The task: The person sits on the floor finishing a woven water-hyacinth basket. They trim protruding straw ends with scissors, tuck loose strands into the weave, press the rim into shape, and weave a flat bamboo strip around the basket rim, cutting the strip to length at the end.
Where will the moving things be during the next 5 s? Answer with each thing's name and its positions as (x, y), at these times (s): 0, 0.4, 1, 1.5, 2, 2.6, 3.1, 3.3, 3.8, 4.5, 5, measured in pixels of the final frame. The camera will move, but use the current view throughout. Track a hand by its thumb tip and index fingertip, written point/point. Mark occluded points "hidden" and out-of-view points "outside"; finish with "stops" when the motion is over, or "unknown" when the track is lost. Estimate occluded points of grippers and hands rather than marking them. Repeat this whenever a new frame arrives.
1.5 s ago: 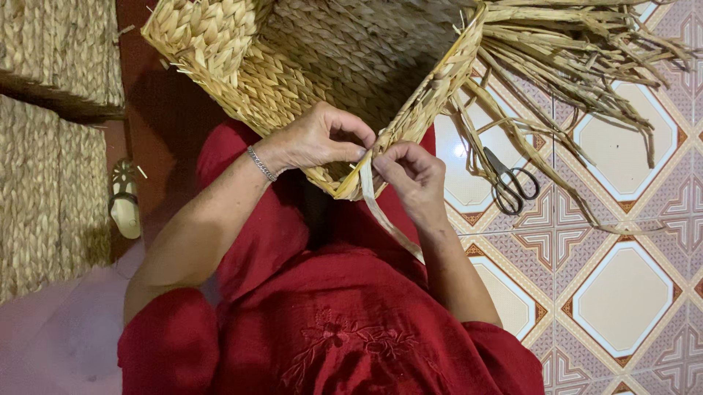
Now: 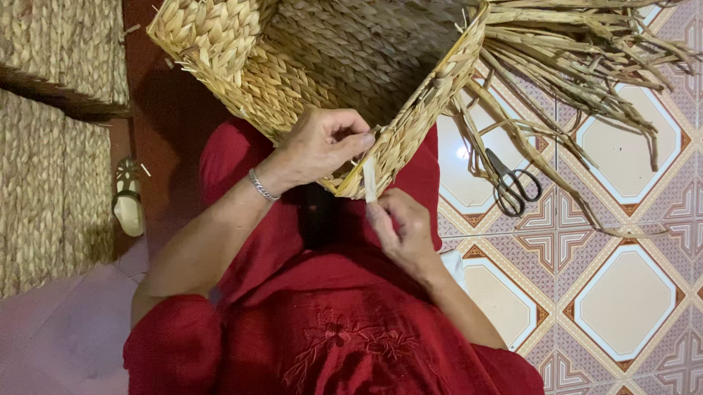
long flat pale weaving strip: (371, 197) (359, 200) (355, 251) (321, 309) (206, 156) (125, 64) (131, 97) (130, 90) (254, 44) (272, 248) (352, 220)
left hand: (370, 141)/(367, 142) (377, 128)/(369, 132) (352, 192)/(359, 144) (358, 182)/(356, 158) (246, 97)/(259, 101) outside/(8, 15) outside/(17, 41) (23, 45)/(46, 62) (312, 148)/(304, 132) (328, 170)/(342, 164) (350, 172)/(356, 157)
right hand: (372, 206)/(377, 215) (359, 210)/(368, 219) (370, 251)/(377, 251) (376, 221)/(374, 213) (355, 166)/(363, 158) (376, 153)/(385, 131) (360, 181)/(374, 176) (359, 179)/(374, 177) (358, 176)/(371, 172) (368, 179)/(369, 176) (358, 183)/(369, 171)

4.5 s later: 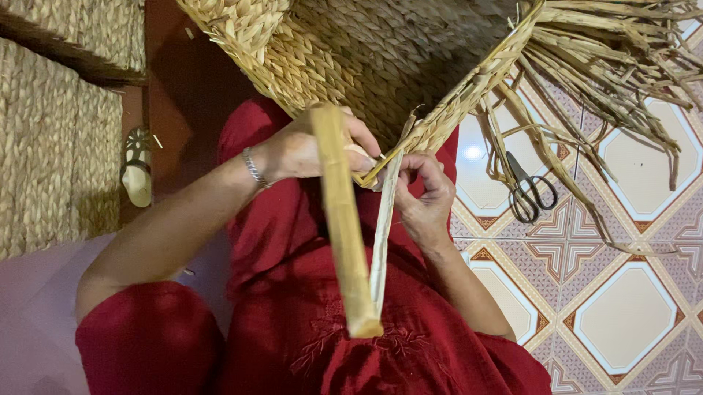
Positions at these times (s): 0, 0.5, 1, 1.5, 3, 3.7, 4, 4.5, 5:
woven water-hyacinth basket: (362, 58) (362, 56) (361, 55) (359, 52) (353, 59) (356, 67) (362, 66) (366, 51) (362, 41)
long flat pale weaving strip: (349, 258) (410, 228) (336, 251) (247, 230) (434, 252) (439, 244) stops
black metal scissors: (526, 188) (526, 188) (526, 188) (526, 188) (526, 188) (531, 195) (531, 192) (567, 190) (463, 158)
left hand: (359, 163)/(372, 157) (376, 166)/(383, 151) (373, 167)/(377, 160) (378, 158)/(380, 154) (371, 175)/(374, 167) (381, 146)/(382, 143) (396, 135)/(395, 138) (405, 113)/(402, 115) (406, 116)/(403, 110)
right hand: (393, 175)/(396, 172) (383, 178)/(396, 167) (389, 177)/(399, 167) (388, 181)/(396, 177) (486, 284)/(491, 279) (515, 211)/(527, 200) (522, 196)/(537, 194) (551, 200)/(570, 177) (466, 213)/(476, 143)

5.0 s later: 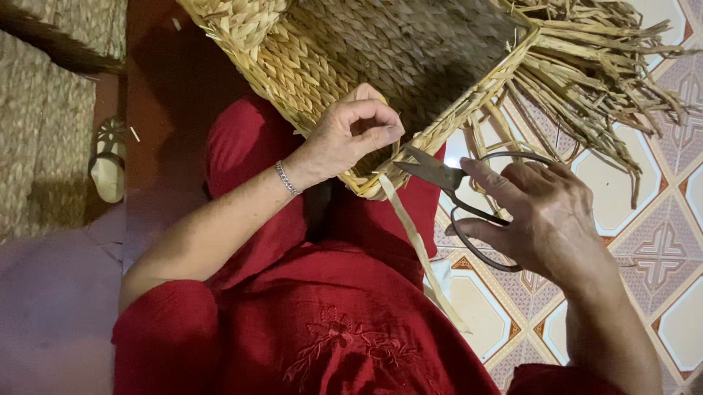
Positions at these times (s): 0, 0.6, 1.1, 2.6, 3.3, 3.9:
woven water-hyacinth basket: (360, 61) (360, 61) (364, 61) (365, 70) (381, 69) (367, 59)
long flat pale weaving strip: (421, 252) (421, 252) (421, 252) (390, 241) (442, 268) (394, 275)
black metal scissors: (456, 184) (447, 179) (533, 206) (499, 233) stops
left hand: (399, 136)/(396, 130) (397, 120)/(390, 121) (393, 168)/(386, 155) (410, 167)/(389, 166) (397, 185)/(414, 138) (403, 168)/(408, 158)
right hand: (453, 232)/(465, 167) (449, 205)/(446, 154) (522, 211)/(544, 202) (386, 234)/(399, 249) (450, 290)/(450, 296) (417, 264)/(401, 255)

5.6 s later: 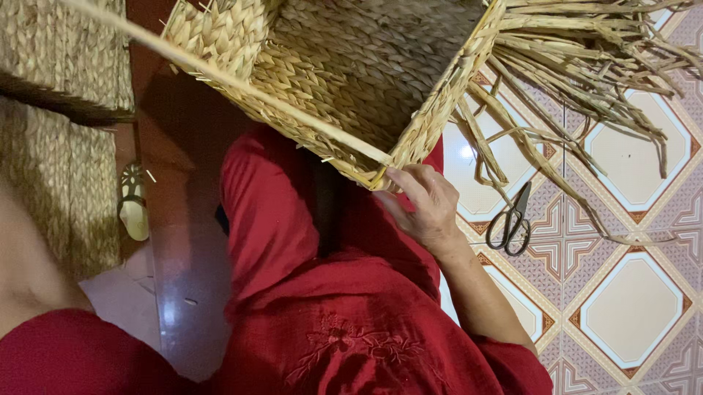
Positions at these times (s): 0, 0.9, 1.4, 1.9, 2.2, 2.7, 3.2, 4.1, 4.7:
long flat pale weaving strip: (176, 55) (495, 20) (486, 14) (497, 18) (473, 17) (380, 163) (422, 216) (410, 214) (411, 217)
left hand: outside/(24, 0) (364, 165)/(353, 149) (373, 167)/(371, 151) (374, 170)/(381, 152) (374, 160)/(379, 148) (375, 168)/(377, 151) (370, 174)/(381, 156) (381, 165)/(374, 163) (397, 171)/(377, 179)
right hand: (376, 191)/(390, 168) (379, 190)/(393, 173) (381, 198)/(393, 176) (388, 180)/(393, 173) (403, 183)/(400, 183) (477, 270)/(481, 276) (491, 310)/(495, 319) (421, 221)/(420, 208) (409, 218)/(427, 237)

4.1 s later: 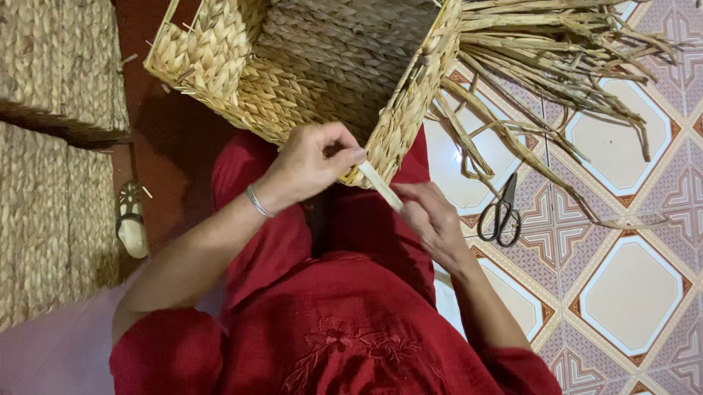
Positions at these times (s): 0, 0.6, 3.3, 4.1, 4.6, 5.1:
woven water-hyacinth basket: (308, 64) (309, 65) (313, 78) (312, 74) stops
long flat pale weaving strip: (393, 201) (396, 205) (135, 145) (315, 361) (305, 284) (329, 257)
left hand: (360, 154)/(354, 154) (376, 158)/(356, 167) outside (329, 165)/(319, 152) (348, 159)/(344, 147) (354, 167)/(344, 155)
right hand: (406, 208)/(404, 196) (394, 206)/(413, 223) (367, 173)/(379, 171) stops

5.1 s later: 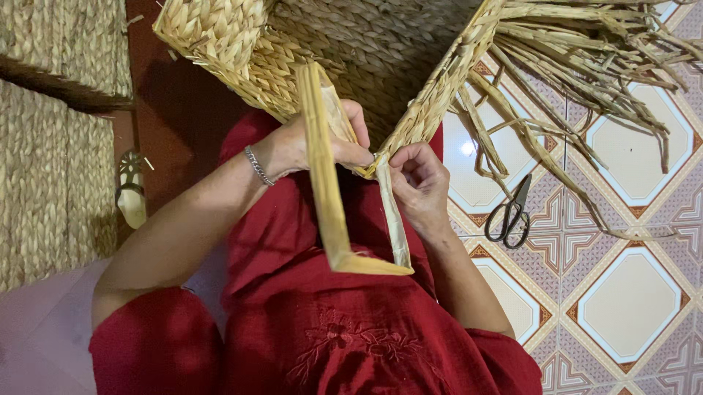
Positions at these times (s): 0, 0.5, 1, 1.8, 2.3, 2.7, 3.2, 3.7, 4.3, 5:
woven water-hyacinth basket: (332, 55) (334, 50) (333, 50) (331, 51) (326, 51) (332, 64) (325, 57) (327, 63) (331, 61) (329, 17)
long flat pale weaving strip: (336, 252) (340, 215) (279, 240) (420, 211) (428, 239) (397, 207) (379, 223) (338, 263) (155, 126) (221, 16)
left hand: (370, 161)/(360, 147) (369, 159)/(375, 142) (371, 159)/(368, 145) (364, 165)/(372, 151) (364, 179)/(366, 159) (370, 187)/(367, 157) (367, 182)/(365, 158) (365, 226)/(364, 191) (138, 109)/(153, 110) outside
right hand: (387, 166)/(395, 163) (384, 172)/(391, 165) (382, 175)/(390, 174) (486, 282)/(493, 287) (479, 290)/(491, 293) (396, 211)/(406, 209) (373, 218)/(387, 231) (346, 304)/(354, 275) (359, 182)/(412, 147) (432, 117)/(477, 63)

